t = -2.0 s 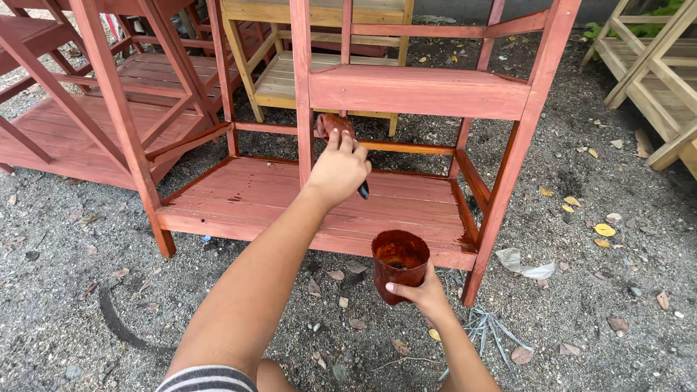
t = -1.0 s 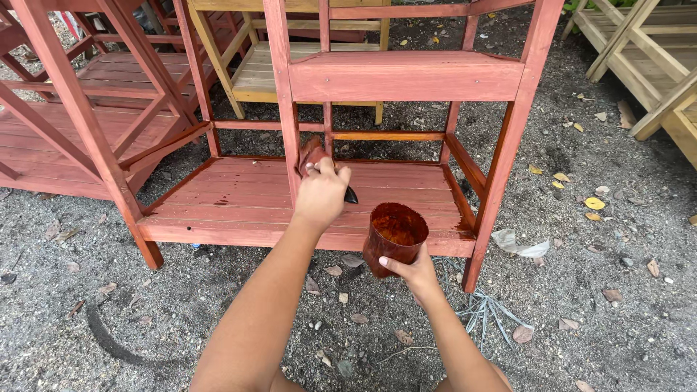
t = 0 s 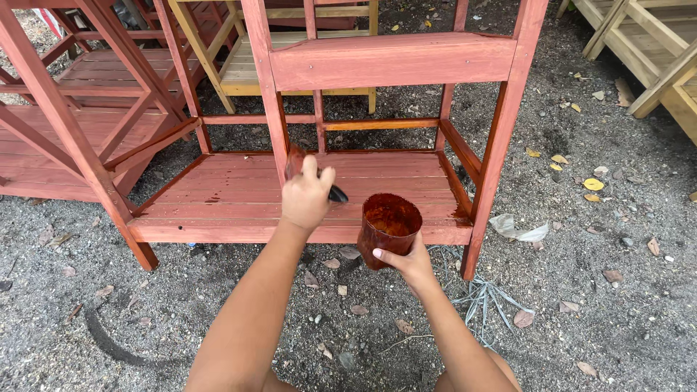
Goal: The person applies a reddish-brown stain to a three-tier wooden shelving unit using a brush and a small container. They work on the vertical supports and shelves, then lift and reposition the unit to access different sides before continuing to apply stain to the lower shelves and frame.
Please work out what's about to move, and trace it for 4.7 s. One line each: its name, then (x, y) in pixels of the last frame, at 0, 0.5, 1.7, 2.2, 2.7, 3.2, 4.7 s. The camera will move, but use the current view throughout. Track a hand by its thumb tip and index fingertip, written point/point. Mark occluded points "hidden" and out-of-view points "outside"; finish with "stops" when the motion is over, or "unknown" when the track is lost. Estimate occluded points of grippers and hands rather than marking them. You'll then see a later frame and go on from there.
paintbrush with black and yellow handle: (311, 177) (313, 152) (323, 202) (324, 190) (313, 211) (304, 189) (257, 157)
small plastic stain container: (389, 229) (389, 232) (399, 241) (451, 275) (450, 278) (439, 282) (308, 246)
left hand: (326, 183)/(325, 179) (331, 157)/(332, 151) (329, 198)/(325, 195) (331, 204)/(328, 194) (322, 218)/(318, 210) (313, 188)/(309, 181) (258, 151)/(256, 146)
right hand: (377, 253)/(397, 219) (375, 256)/(398, 222) (389, 268)/(408, 231) (439, 298)/(456, 263) (438, 305)/(457, 266) (429, 310)/(450, 269) (293, 275)/(325, 233)

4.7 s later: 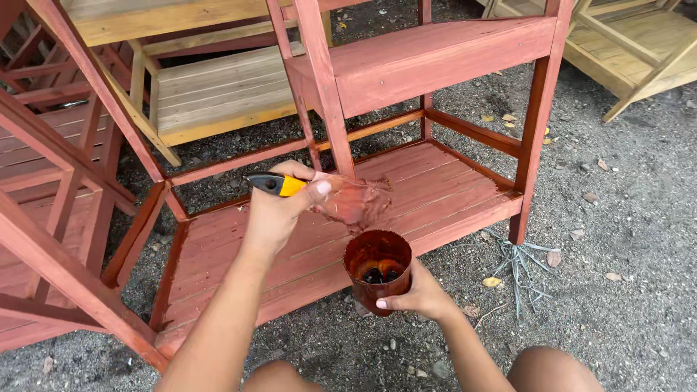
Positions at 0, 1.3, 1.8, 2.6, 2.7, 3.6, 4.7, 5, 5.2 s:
paintbrush with black and yellow handle: (321, 194) (273, 213) (259, 225) (268, 152) (277, 143) (317, 143) (313, 165) (311, 170) (322, 185)
small plastic stain container: (378, 270) (336, 248) (313, 252) (317, 205) (321, 205) (342, 219) (344, 215) stops
left hand: (323, 187)/(315, 183) (272, 200)/(262, 202) (247, 214)/(239, 221) (261, 151)/(254, 151) (278, 140)/(272, 140) (325, 160)/(330, 157) (315, 166)/(313, 163) (313, 176)/(312, 171) (320, 191)/(325, 188)
right hand: (382, 306)/(383, 251) (321, 278)/(340, 221) (310, 281)/(317, 220) (301, 231)/(330, 192) (305, 229)/(337, 191) (316, 239)/(359, 211) (322, 233)/(364, 207) stops

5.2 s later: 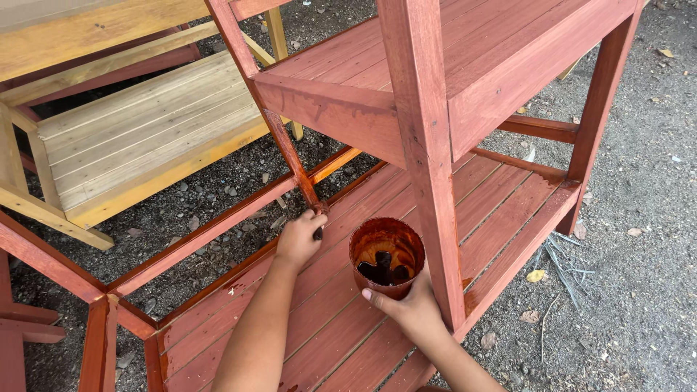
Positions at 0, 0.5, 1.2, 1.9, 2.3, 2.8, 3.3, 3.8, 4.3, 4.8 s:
paintbrush with black and yellow handle: (319, 220) (315, 205) (300, 172) (314, 207) (324, 216) (303, 196) (225, 238) (139, 285) (142, 278) (255, 210)
left hand: (319, 228)/(323, 223) (320, 207)/(317, 206) (308, 176)/(304, 172) (323, 216)/(322, 211) (324, 222)/(330, 218) (311, 207)/(309, 203) (238, 251)/(237, 247) (160, 286)/(150, 280) (186, 274)/(168, 268) (283, 216)/(279, 204)
right hand: (366, 293)/(403, 247) (365, 294)/(402, 245) (367, 293)/(402, 244) (365, 298)/(407, 245) (364, 294)/(397, 247) (364, 292)/(397, 244) (365, 294)/(400, 241) (357, 288)/(389, 240) (357, 288)/(389, 240) (358, 288)/(397, 238)

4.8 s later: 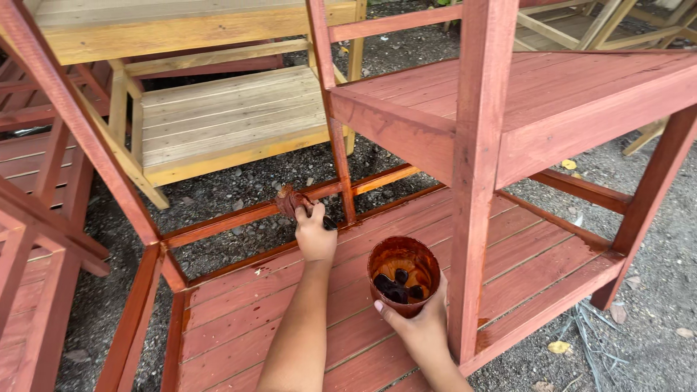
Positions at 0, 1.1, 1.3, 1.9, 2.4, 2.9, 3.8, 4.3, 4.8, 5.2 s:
paintbrush with black and yellow handle: (302, 208) (389, 193) (414, 208) (336, 210) (240, 231) (280, 213) (210, 251) (200, 247) (195, 243) (195, 264)
small plastic stain container: (403, 275) (422, 287) (421, 288) (414, 276) (402, 271) (399, 271) (350, 283) (317, 261) (328, 262) (328, 264)
left hand: (324, 220)/(324, 208) (400, 200)/(399, 195) (424, 208)/(422, 203) (340, 214)/(337, 210) (245, 232)/(246, 229) (282, 222)/(283, 219) (241, 256)/(232, 245) (231, 251)/(226, 246) (233, 247)/(227, 239) (228, 271)/(222, 269)
right hand: (380, 302)/(428, 265) (392, 308)/(426, 283) (391, 310)/(427, 286) (388, 300)/(438, 268) (380, 297)/(431, 261) (378, 298)/(428, 260) (324, 318)/(362, 270) (297, 298)/(329, 245) (308, 297)/(341, 248) (311, 299)/(343, 251)

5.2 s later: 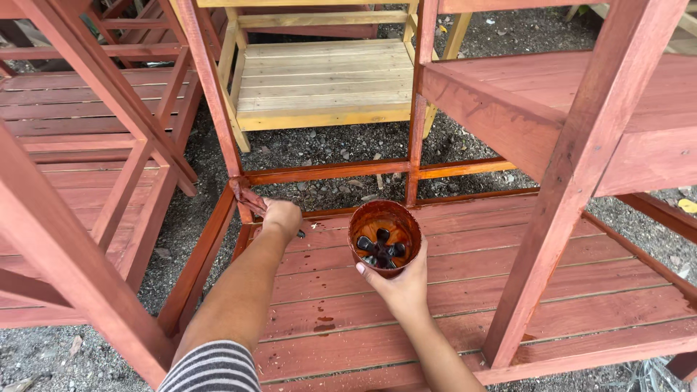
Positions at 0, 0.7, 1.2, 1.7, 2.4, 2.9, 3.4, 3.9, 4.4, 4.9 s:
paintbrush with black and yellow handle: (264, 208) (249, 255) (239, 311) (229, 330) (234, 283) (233, 297) (233, 304) (257, 231) (269, 222) (259, 236)
small plastic stain container: (384, 237) (370, 256) (364, 266) (357, 258) (364, 257) (379, 261) (367, 256) (378, 234) (382, 230) (383, 243)
left hand: (290, 222)/(285, 219) (287, 273)/(280, 266) (283, 328)/(275, 315) (248, 342)/(248, 324) (255, 297)/(255, 293) (260, 302)/(259, 302) (259, 317)/(260, 313) (276, 232)/(277, 232) (290, 220)/(278, 209) (276, 238)/(263, 223)
right hand: (361, 266)/(403, 229) (349, 295)/(390, 239) (343, 304)/(382, 249) (336, 296)/(375, 242) (345, 294)/(381, 242) (357, 301)/(394, 247) (348, 295)/(385, 243) (357, 265)/(394, 222) (360, 260)/(398, 219) (359, 276)/(402, 230)

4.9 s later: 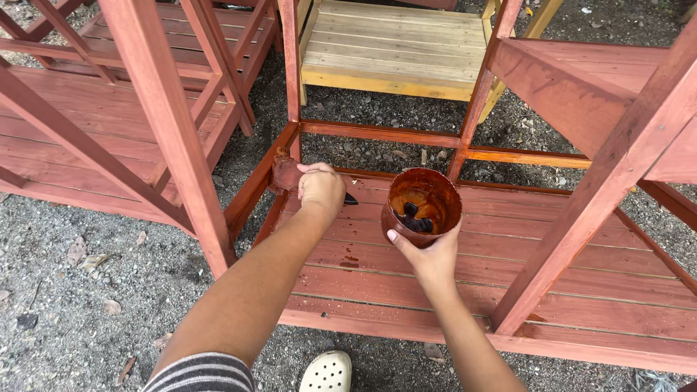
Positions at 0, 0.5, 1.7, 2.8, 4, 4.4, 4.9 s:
paintbrush with black and yellow handle: (307, 182) (286, 217) (304, 179) (328, 160) (309, 248) (166, 374) (199, 299)
small plastic stain container: (421, 207) (425, 223) (444, 215) (425, 197) (403, 256) (362, 258) (368, 250)
left hand: (322, 187)/(312, 170) (304, 220)/(289, 202) (323, 177)/(316, 166) (334, 177)/(337, 161) (313, 268)/(322, 241) (192, 384)/(184, 359) (218, 316)/(215, 290)
right hand: (392, 232)/(442, 200) (393, 253)/(446, 215) (415, 240)/(462, 209) (400, 219)/(441, 191) (379, 292)/(418, 246) (339, 290)/(380, 242) (341, 275)/(386, 235)

